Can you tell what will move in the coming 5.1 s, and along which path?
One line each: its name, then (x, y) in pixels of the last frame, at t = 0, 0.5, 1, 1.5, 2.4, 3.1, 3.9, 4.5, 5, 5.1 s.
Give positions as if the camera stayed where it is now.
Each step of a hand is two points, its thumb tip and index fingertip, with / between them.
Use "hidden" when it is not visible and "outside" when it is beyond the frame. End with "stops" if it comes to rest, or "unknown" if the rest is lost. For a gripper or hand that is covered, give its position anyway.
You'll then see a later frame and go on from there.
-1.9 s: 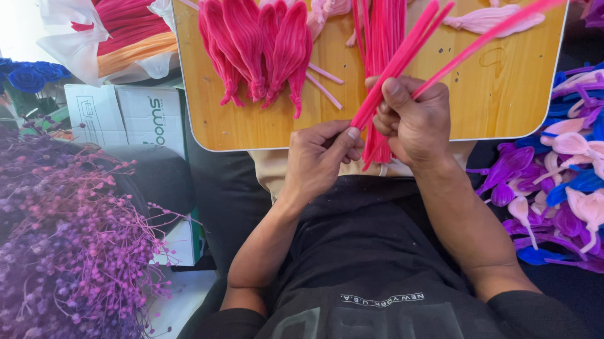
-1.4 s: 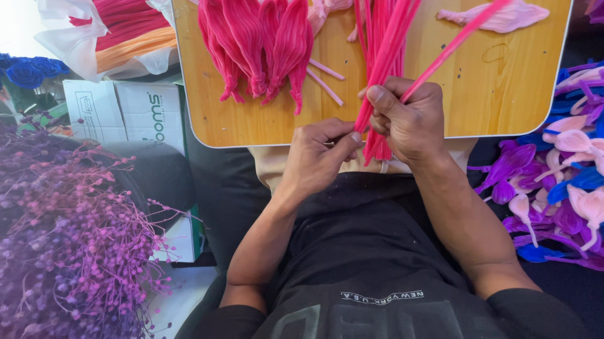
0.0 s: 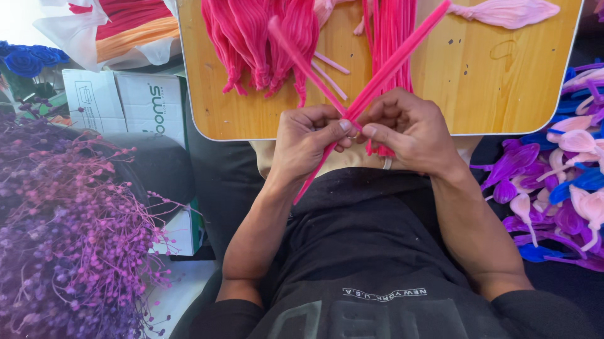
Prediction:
small bunch of hot pink pipe cleaners: (351, 117) (350, 122) (347, 113) (338, 113) (335, 119) (335, 122) (333, 131) (330, 121) (333, 125) (334, 127)
left hand: (354, 123)/(352, 117) (352, 121)/(353, 112) (349, 118)/(348, 110) (346, 120)/(344, 109) (337, 118)/(345, 110) (340, 121)/(346, 105) (329, 135)/(342, 117) (334, 121)/(335, 119) (339, 131)/(337, 125) (338, 130)/(336, 124)
right hand: (364, 128)/(364, 111) (352, 124)/(342, 120) (350, 123)/(338, 94) (351, 123)/(343, 103) (349, 130)/(339, 122) (350, 124)/(342, 126) (354, 134)/(346, 139) (355, 126)/(351, 134) (359, 133)/(357, 145) (359, 136)/(358, 149)

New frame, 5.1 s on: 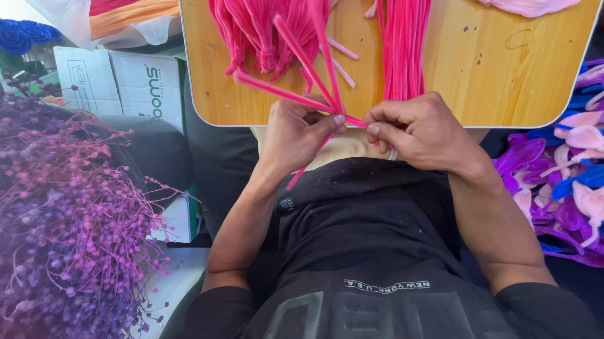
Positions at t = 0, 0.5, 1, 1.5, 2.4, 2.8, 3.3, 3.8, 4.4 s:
small bunch of hot pink pipe cleaners: (342, 116) (347, 145) (343, 127) (347, 134) (348, 124) (352, 127) (344, 112) (341, 92) (330, 114)
left hand: (346, 119)/(344, 112) (353, 151)/(349, 148) (346, 126)/(341, 122) (354, 137)/(349, 124) (348, 128)/(341, 115) (353, 126)/(348, 121) (349, 115)/(344, 108) (343, 89)/(337, 91) (330, 94)/(327, 100)
right hand: (367, 126)/(366, 139) (381, 127)/(378, 126) (345, 134)/(348, 122) (354, 132)/(355, 141) (354, 128)/(355, 124) (349, 125)/(359, 127) (350, 115)/(348, 119) (347, 105)/(334, 111) (354, 126)/(350, 147)

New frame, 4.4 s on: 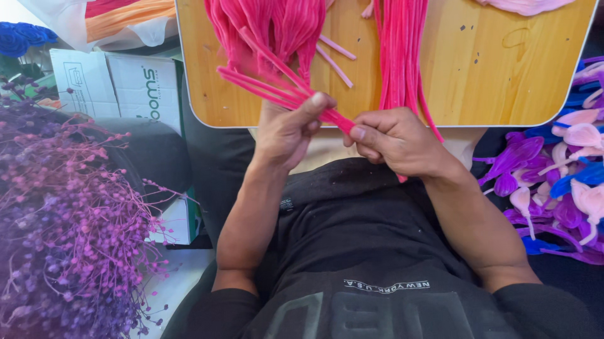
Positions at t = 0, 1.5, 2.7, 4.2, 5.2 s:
small bunch of hot pink pipe cleaners: (328, 114) (353, 131) (355, 119) (353, 114) (352, 110)
left hand: (329, 93)/(325, 99) (343, 138)/(336, 141) (366, 85)/(368, 71) (344, 91)/(343, 89) (340, 83)/(337, 90)
right hand: (353, 126)/(348, 146) (361, 131)/(378, 142) (357, 104)/(350, 114) (330, 128)/(333, 142) (341, 146)/(343, 149)

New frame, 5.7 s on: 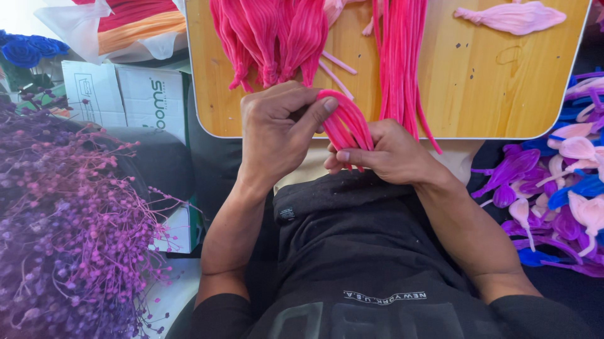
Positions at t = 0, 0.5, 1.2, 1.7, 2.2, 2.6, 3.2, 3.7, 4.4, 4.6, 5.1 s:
small bunch of hot pink pipe cleaners: (347, 124) (348, 128) (342, 128) (335, 119) (326, 106) (324, 99) (327, 107) (337, 125) (341, 134) (353, 147) (369, 154)
left hand: (335, 97)/(334, 106) (339, 104)/(338, 112) (333, 97)/(332, 99) (315, 87)/(320, 96) (287, 78)/(297, 80) (275, 74)/(291, 76) (276, 76)/(292, 82) (297, 86)/(304, 94) (316, 130)/(317, 117) (369, 157)/(372, 136) (362, 143)/(360, 147)
right hand: (332, 160)/(332, 163) (349, 128)/(355, 137) (322, 147)/(330, 166) (339, 141)/(346, 171) (361, 121)/(353, 145) (362, 113)/(352, 129) (370, 130)/(373, 152) (368, 153)/(363, 175) (376, 148)/(378, 167) (373, 155)/(381, 177) (376, 150)/(373, 177)

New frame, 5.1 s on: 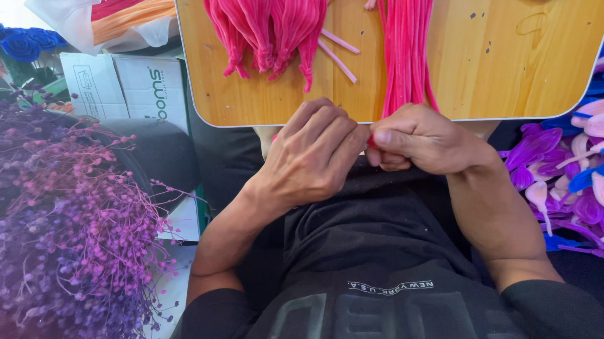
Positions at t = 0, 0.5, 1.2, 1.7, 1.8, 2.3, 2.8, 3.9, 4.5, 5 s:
small bunch of hot pink pipe cleaners: (370, 141) (361, 135) (370, 139) (357, 104) (364, 109) (373, 138) (356, 112) (356, 114) (355, 122) (357, 155)
left hand: (360, 131)/(359, 135) (351, 129)/(351, 131) (364, 145)/(357, 138) (351, 106)/(347, 107) (358, 112)/(354, 117) (365, 139)/(362, 135) (354, 114)/(353, 114) (355, 116)/(352, 116) (361, 122)/(356, 118) (367, 144)/(372, 148)
right hand: (378, 136)/(376, 165) (381, 129)/(381, 126) (376, 113)/(379, 115) (355, 118)/(368, 121) (359, 113)/(376, 117) (370, 134)/(374, 143) (367, 122)/(374, 89) (364, 127)/(367, 95) (378, 126)/(374, 92) (375, 135)/(375, 125)

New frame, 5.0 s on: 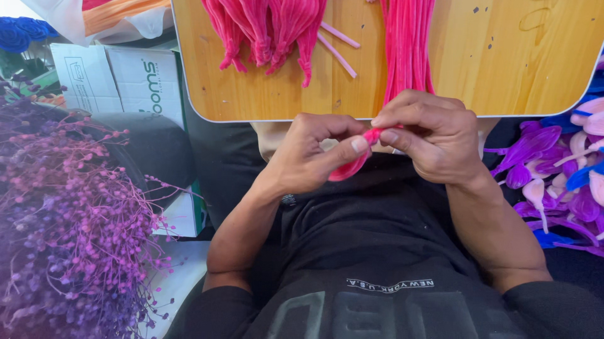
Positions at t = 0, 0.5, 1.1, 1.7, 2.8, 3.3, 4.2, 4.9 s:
small bunch of hot pink pipe cleaners: (357, 153) (361, 144) (355, 151) (354, 131) (372, 146) (356, 146) (368, 149) (355, 156)
left hand: (367, 142)/(372, 146) (364, 138)/(370, 136) (359, 132)/(373, 133) (347, 134)/(353, 145) (367, 145)/(367, 145) (360, 146)/(362, 161) (355, 143)/(356, 147) (358, 155)/(364, 166)
right hand: (375, 133)/(375, 123) (377, 128)/(374, 118) (383, 132)/(359, 132) (376, 127)/(382, 121) (370, 127)/(382, 137) (365, 144)/(368, 132) (369, 137)/(386, 153) (367, 155)/(365, 150)

